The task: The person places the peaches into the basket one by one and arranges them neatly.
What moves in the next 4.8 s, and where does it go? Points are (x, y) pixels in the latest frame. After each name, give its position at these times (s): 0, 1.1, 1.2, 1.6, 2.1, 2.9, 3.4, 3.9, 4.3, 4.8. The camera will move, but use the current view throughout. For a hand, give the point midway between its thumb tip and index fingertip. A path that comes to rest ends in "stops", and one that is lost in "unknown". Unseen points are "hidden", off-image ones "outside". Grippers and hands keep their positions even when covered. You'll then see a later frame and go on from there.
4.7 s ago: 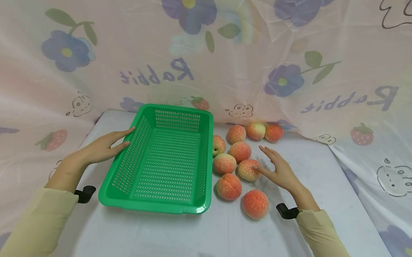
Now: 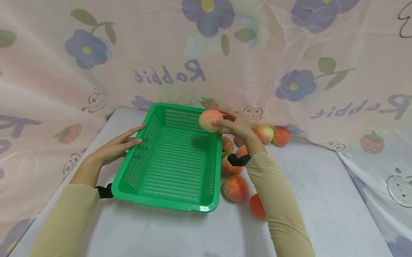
speckled peach: (211, 121) (181, 120) (179, 122) (174, 126) (172, 129) stops
right hand: (216, 116) (184, 116) (182, 117) (176, 121) (174, 124) (175, 124) (180, 119) (188, 118) (197, 120) (214, 122)

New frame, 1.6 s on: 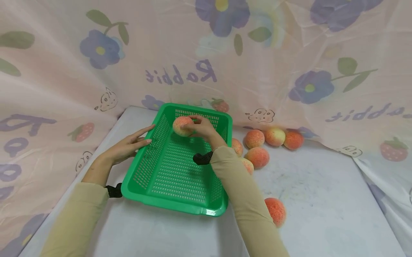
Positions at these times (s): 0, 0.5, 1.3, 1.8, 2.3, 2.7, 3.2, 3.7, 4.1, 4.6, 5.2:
right hand: (185, 121) (184, 125) (184, 124) (189, 120) (198, 119) (207, 121) (224, 124) (243, 127) (253, 131) (261, 139) (260, 147)

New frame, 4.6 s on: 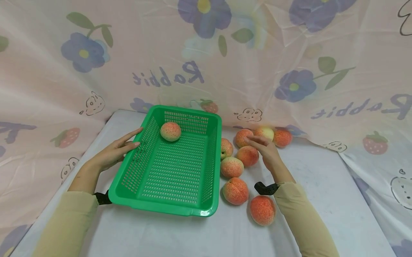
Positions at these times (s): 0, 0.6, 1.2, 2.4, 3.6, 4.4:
reddish peach: (247, 156) (247, 156) (247, 157) (242, 140) (216, 124) (197, 124)
right hand: (250, 138) (249, 146) (250, 150) (244, 135) (217, 117) (197, 116)

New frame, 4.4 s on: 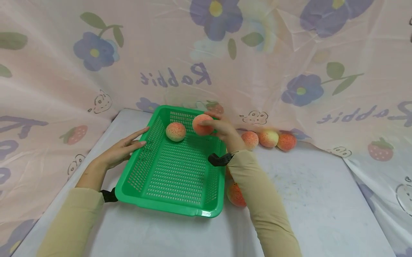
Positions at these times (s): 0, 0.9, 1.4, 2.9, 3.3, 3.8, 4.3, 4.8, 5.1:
reddish peach: (203, 125) (196, 133) stops
right hand: (203, 117) (196, 125) (195, 127) (223, 125) (233, 129) (239, 136) (237, 141) (232, 144) (232, 145)

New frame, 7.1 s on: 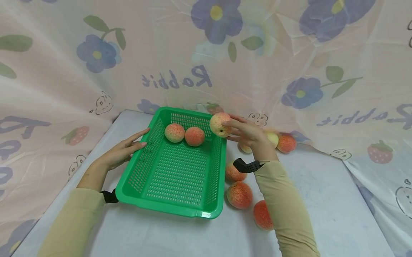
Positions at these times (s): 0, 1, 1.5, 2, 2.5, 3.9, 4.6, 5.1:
yellowish peach with dark stem spot: (221, 125) (193, 131) (184, 140) (176, 145) (168, 147) stops
right hand: (228, 118) (197, 124) (185, 133) (177, 138) (168, 141) (180, 141) (204, 143) (220, 145)

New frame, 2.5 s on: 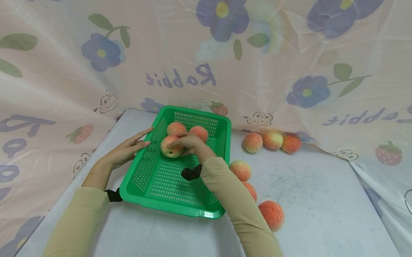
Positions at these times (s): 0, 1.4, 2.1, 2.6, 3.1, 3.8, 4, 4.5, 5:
right hand: (172, 140) (184, 140) (208, 142) (224, 144) (233, 149) (241, 155) (240, 158) (241, 166) (241, 164)

